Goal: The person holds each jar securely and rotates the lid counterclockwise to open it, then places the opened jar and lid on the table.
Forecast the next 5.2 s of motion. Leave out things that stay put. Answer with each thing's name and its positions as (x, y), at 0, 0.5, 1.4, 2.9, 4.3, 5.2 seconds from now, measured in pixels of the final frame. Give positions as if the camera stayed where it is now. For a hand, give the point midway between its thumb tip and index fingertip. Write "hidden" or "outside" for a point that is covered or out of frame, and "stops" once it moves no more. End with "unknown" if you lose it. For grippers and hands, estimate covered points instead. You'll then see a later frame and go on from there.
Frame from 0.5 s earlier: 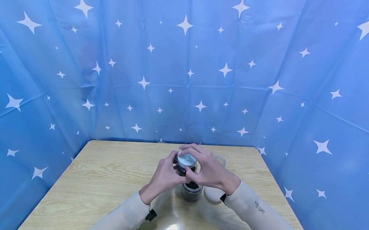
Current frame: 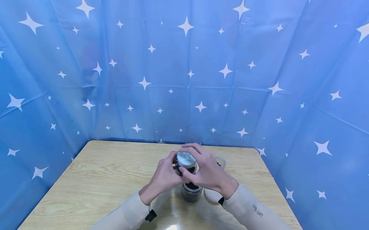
small round glass jar with dark contents: (182, 169) (181, 167) (181, 168) (182, 167) (171, 162) (167, 161)
light blue jar lid: (186, 159) (186, 159) (186, 159) (189, 156) (228, 152) (237, 167)
left hand: (191, 166) (191, 166) (192, 167) (193, 166) (179, 163) (175, 162)
right hand: (184, 161) (183, 158) (184, 160) (189, 160) (227, 150) (237, 167)

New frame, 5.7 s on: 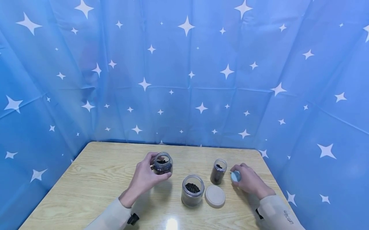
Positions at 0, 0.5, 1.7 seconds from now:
small round glass jar with dark contents: (163, 164) (158, 165) (146, 170)
left hand: (170, 165) (166, 166) (152, 172)

